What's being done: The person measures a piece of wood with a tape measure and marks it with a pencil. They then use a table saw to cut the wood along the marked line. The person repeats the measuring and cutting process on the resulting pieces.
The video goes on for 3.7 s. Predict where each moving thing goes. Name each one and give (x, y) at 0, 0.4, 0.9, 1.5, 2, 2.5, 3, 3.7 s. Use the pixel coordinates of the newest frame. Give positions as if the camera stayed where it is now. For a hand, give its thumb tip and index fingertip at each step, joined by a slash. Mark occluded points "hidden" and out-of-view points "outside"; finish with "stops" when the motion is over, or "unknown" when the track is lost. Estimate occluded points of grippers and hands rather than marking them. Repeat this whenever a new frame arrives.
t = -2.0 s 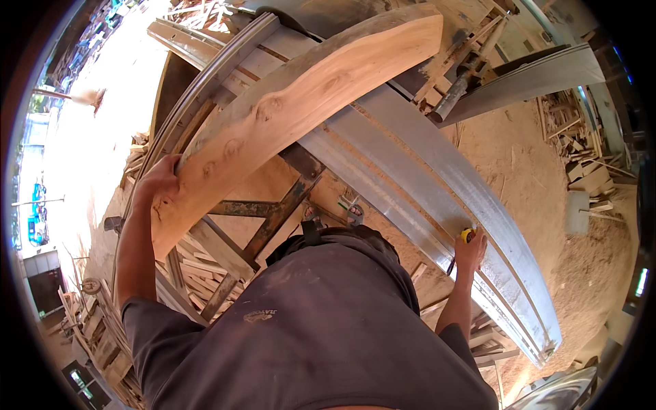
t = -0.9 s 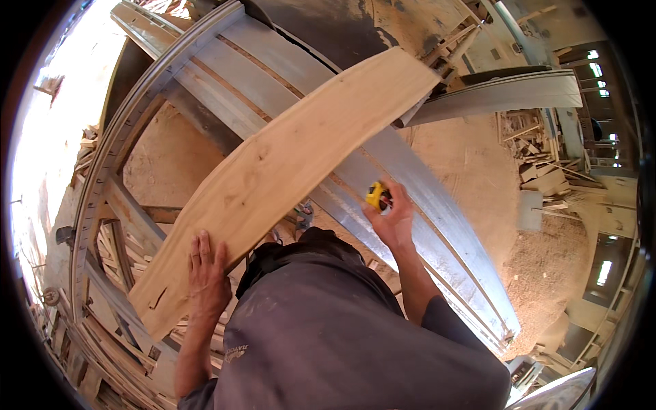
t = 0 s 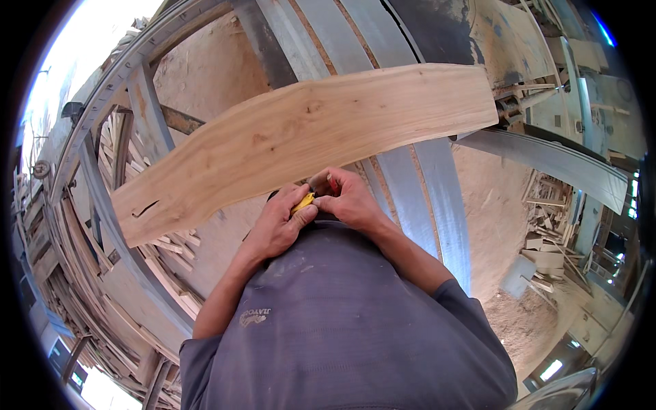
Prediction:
yellow tape measure: (304, 202) (210, 217) (266, 148) (263, 140) (265, 136) (288, 169) (263, 199) (280, 218)
red pencil: (334, 186) (438, 163) (424, 171) (391, 208) (391, 201) (382, 205) (375, 213) (366, 224)
left hand: (314, 211)/(310, 189) (211, 219)/(207, 214) (281, 143)/(264, 149) (277, 134)/(261, 138) (276, 131)/(261, 138) (301, 165)/(291, 165) (275, 193)/(266, 196) (292, 215)/(282, 214)
right hand: (315, 200)/(315, 189) (448, 138)/(452, 128) (423, 149)/(428, 140) (384, 181)/(384, 169) (379, 171)/(377, 162) (368, 175)/(365, 167) (360, 195)/(357, 186) (369, 186)/(359, 190)

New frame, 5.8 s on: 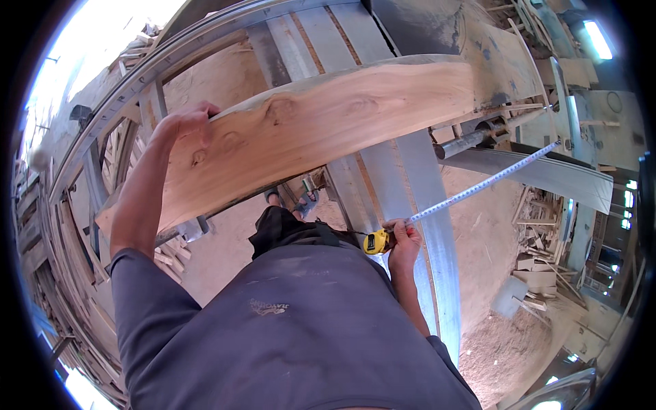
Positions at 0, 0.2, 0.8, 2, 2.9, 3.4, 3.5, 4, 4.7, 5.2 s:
wooden plank: (292, 133) (294, 132) (295, 135) (301, 136) (263, 84) (266, 78) (247, 85) (249, 85) (282, 100) (268, 110)
yellow tape measure: (376, 242) (374, 243) (340, 219) (327, 216) (354, 217) (352, 217) (354, 217) (357, 217) (357, 218) (296, 178)
red pencil: hidden hidden (365, 221) (355, 217) (375, 219) (374, 223) (377, 223) (381, 221) (375, 227) (330, 180)
left hand: (200, 143)/(222, 127) (210, 143)/(227, 129) (231, 140)/(234, 129) (264, 186)/(269, 153) (198, 106)/(205, 71) (192, 92)/(207, 69) (194, 89)/(205, 66) (200, 83)/(213, 62) (222, 85)/(226, 72) (296, 141)/(296, 139)
right hand: (400, 220)/(389, 225) (397, 221)/(385, 228) (364, 199)/(352, 205) (353, 197)/(349, 204) (377, 196)/(375, 200) (376, 197)/(368, 201) (378, 199)/(371, 202) (381, 197)/(374, 202) (378, 200)/(373, 207) (321, 158)/(318, 168)

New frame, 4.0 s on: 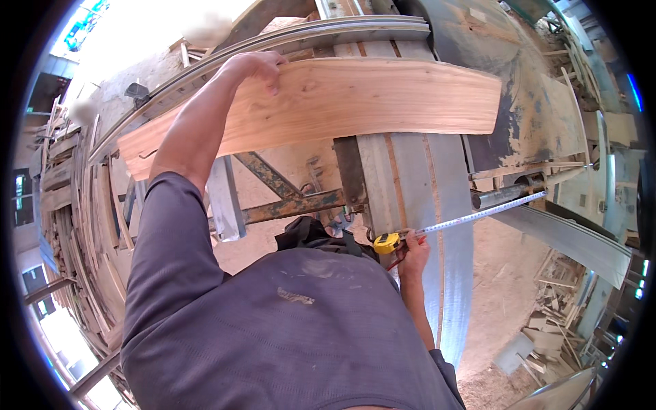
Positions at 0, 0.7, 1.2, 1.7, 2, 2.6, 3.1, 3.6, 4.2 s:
wooden plank: (308, 100) (335, 122) (321, 129) stops
yellow tape measure: (386, 243) (386, 243) (341, 196) (229, 161) (218, 127) (235, 103) (237, 100) (238, 99) (240, 95)
red pencil: (407, 251) (401, 256) (370, 204) (364, 155) (356, 137) (358, 139) (355, 143) (353, 143) (342, 112)
left hand: (267, 91)/(281, 74) (287, 98)/(291, 85) (348, 164)/(347, 162) (234, 160)/(232, 166) (227, 123)/(222, 126) (245, 101)/(243, 101) (246, 100)/(242, 100) (247, 99)/(245, 99) (247, 93)/(245, 95)
right hand: (411, 229)/(404, 232) (409, 231)/(403, 237) (366, 184)/(362, 192) (366, 124)/(363, 127) (362, 104)/(358, 106) (364, 110)/(353, 112) (362, 115)/(349, 118) (358, 115)/(347, 118) (363, 96)/(339, 103)

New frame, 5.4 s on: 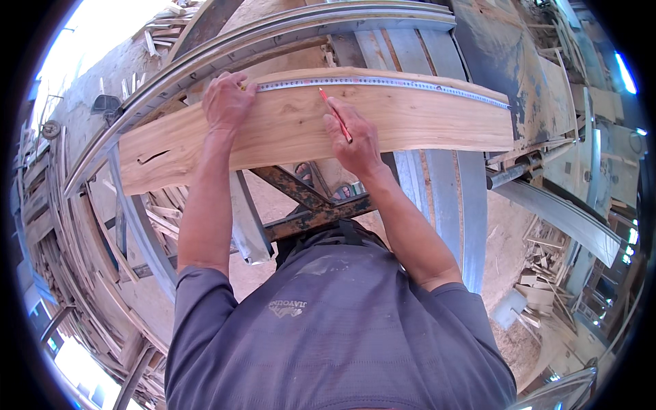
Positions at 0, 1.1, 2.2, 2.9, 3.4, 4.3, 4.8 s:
wooden plank: (313, 115) (313, 115) (313, 115) (313, 115) (303, 105) (326, 112) (356, 96)
yellow tape measure: (243, 87) (242, 87) (256, 138) (417, 207) (447, 231) (446, 244) (447, 235)
red pencil: (335, 115) (335, 117) (380, 199) hidden hidden hidden hidden
left hand: (254, 85)/(242, 76) (253, 84)/(243, 77) (267, 136)/(263, 140) (248, 163)/(243, 161) (137, 166)/(123, 171) (161, 195)/(141, 192) (204, 181)/(186, 172)
right hand: (330, 118)/(332, 101) (331, 114)/(328, 108) (381, 173)/(370, 172) (440, 189)/(421, 192) (446, 222)/(454, 211) (437, 246)/(454, 227) (442, 241)/(451, 218)

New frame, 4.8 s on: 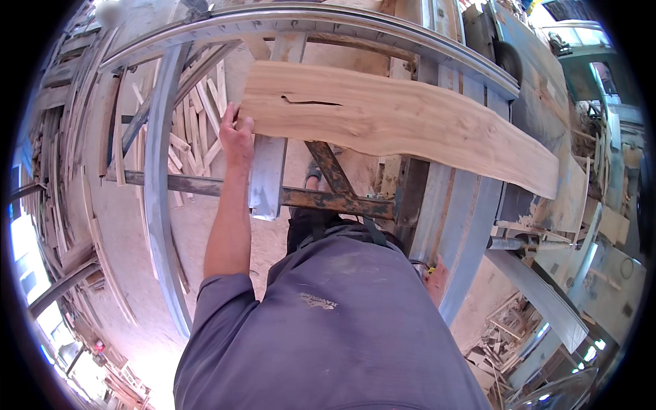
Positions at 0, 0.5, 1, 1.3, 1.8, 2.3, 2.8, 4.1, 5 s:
wooden plank: (405, 118) (408, 124) (408, 124) (408, 124) (408, 124) (408, 124) (402, 126) (437, 113) (432, 119)
yellow tape measure: (432, 271) (418, 237) (358, 226) (333, 236) (311, 216) (321, 220) (313, 259) hidden (433, 276)
metal sliding saw table with fence: (456, 205) (456, 205) (456, 205) (456, 205) (456, 205) (456, 205) (456, 205) (451, 241) (462, 214)
left hand: (249, 118)/(235, 103) (356, 162)/(361, 154) (345, 200)/(352, 192) (330, 82)/(337, 74) (355, 75)/(354, 69) (362, 78)/(345, 82) (342, 104)/(353, 80) (259, 72)/(245, 65) (249, 70)/(242, 81)
right hand: (424, 275)/(441, 256) (408, 243)/(434, 215) (344, 230)/(361, 199) (332, 233)/(333, 234) (328, 212)/(326, 219) (330, 213)/(329, 219) (332, 252)/(324, 252) (423, 262)/(418, 265) (450, 235)/(449, 233)

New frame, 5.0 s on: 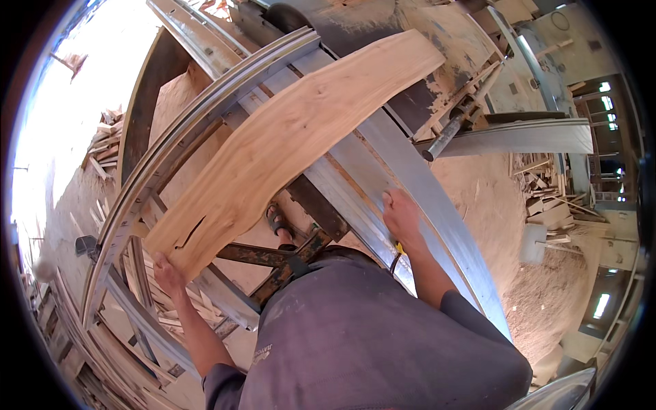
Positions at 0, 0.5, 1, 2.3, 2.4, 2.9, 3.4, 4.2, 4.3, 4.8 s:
wooden plank: (287, 133) (296, 138) (317, 129) (352, 167) (353, 166) (306, 125) (310, 115) (302, 91) (301, 91) (297, 88)
red pencil: hidden hidden (365, 163) (381, 205) (382, 202) (371, 157) (360, 116) (343, 103) (343, 103) (340, 98)
metal sliding saw table with fence: (374, 179) (365, 170) (410, 176) (410, 176) (410, 176) (410, 176) (410, 176) (358, 146) (357, 146) (354, 138)
left hand: (157, 252)/(163, 257) (139, 251)/(154, 247) (132, 273)/(139, 267) (164, 318)/(170, 313) (164, 318)/(170, 313) (145, 256)/(151, 252) (171, 220)/(177, 213) (184, 182)/(194, 190) (182, 182)/(192, 190) (180, 179)/(189, 186)
right hand: (388, 197)/(388, 195) (351, 152)/(350, 155) (348, 141)/(347, 154) (385, 191)/(377, 171) (386, 190)/(377, 169) (340, 128)/(330, 105) (339, 110)/(332, 96) (317, 102)/(314, 83) (317, 102)/(314, 83) (311, 96)/(311, 80)

